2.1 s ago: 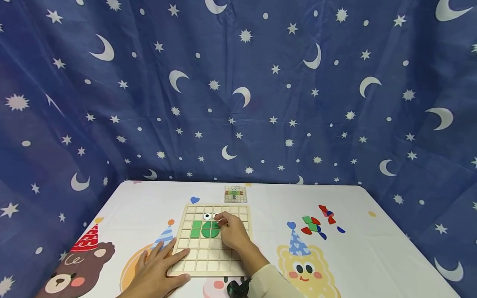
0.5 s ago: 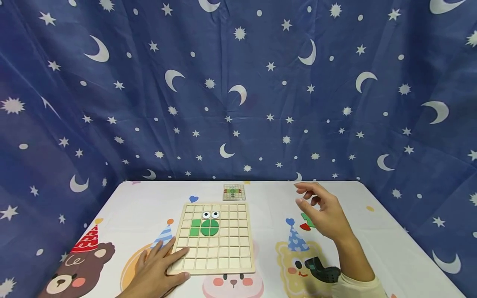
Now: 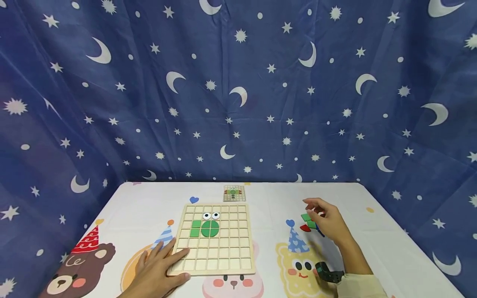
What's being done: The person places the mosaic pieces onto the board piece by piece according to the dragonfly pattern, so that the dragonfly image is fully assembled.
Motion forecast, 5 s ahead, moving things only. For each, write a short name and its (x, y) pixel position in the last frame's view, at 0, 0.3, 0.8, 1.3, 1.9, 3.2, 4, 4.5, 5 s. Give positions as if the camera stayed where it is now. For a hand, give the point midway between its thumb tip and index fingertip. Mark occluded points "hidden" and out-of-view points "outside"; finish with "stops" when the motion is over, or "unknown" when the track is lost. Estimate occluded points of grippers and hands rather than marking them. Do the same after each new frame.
red quarter-circle tile: (305, 228) (305, 228) (300, 228) (299, 228) (299, 221) (250, 197) (205, 201) (193, 211) (189, 221)
right hand: (304, 206) (307, 219) (302, 226) (299, 228) (301, 222) (253, 199) (209, 201) (195, 212) (190, 220)

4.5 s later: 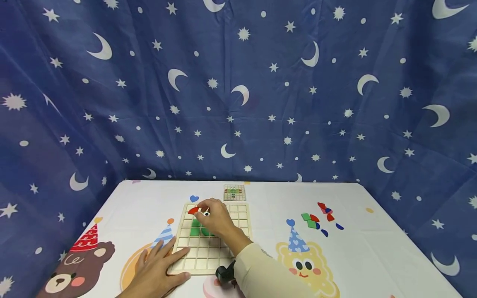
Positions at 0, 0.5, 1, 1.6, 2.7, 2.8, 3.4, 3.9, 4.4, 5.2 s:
red quarter-circle tile: (194, 210) (189, 220) stops
right hand: (196, 211) (191, 219) (190, 220) (204, 199) (278, 195) (283, 194) (321, 188) (337, 199) (335, 217) (328, 218)

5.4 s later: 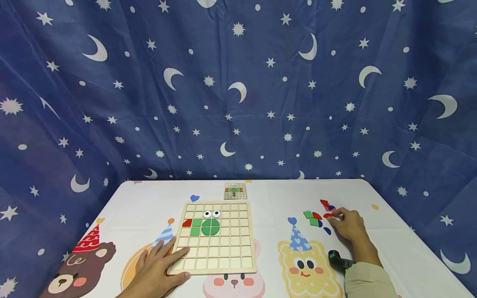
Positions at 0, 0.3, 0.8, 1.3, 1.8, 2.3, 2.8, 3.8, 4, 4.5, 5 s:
red quarter-circle tile: (329, 215) (334, 208) (331, 189) (318, 183) (280, 182) (228, 195) (199, 210) (184, 231) stops
right hand: (331, 217) (334, 211) (334, 191) (321, 187) (282, 185) (231, 197) (202, 211) (187, 230) (187, 232) (187, 232) (192, 214)

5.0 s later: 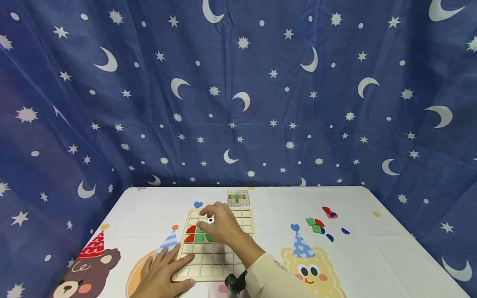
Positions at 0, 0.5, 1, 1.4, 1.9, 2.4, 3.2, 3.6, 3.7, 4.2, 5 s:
green square tile: (317, 229) (317, 229) (317, 229) (317, 229) (317, 229) (317, 229) (316, 228) (317, 226) (317, 225) (314, 214) (272, 200)
right hand: (198, 220) (217, 211) (255, 210) (292, 201) (313, 199) (318, 211) (316, 230) (317, 228) (317, 226) (313, 215) (272, 203)

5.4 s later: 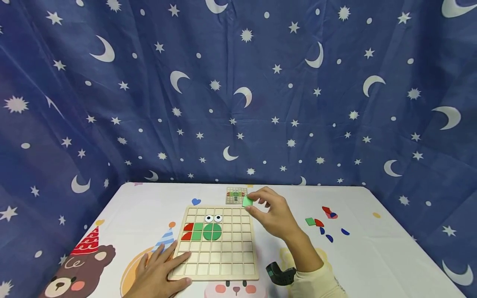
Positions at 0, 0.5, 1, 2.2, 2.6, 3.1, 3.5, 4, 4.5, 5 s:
green square tile: (247, 201) (230, 211) (228, 220) (227, 227) stops
right hand: (246, 204) (228, 212) (226, 220) (232, 211) (256, 198) (299, 192) (313, 197) (311, 208) (309, 220) (310, 224)

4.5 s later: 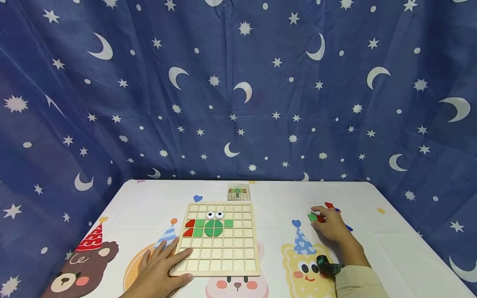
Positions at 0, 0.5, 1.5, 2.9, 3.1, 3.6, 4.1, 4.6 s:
green square tile: (312, 218) (313, 220) (310, 195) (229, 216) (227, 224) (227, 230) stops
right hand: (311, 217) (312, 220) (307, 197) (226, 217) (224, 223) (224, 230) (226, 230) (235, 214)

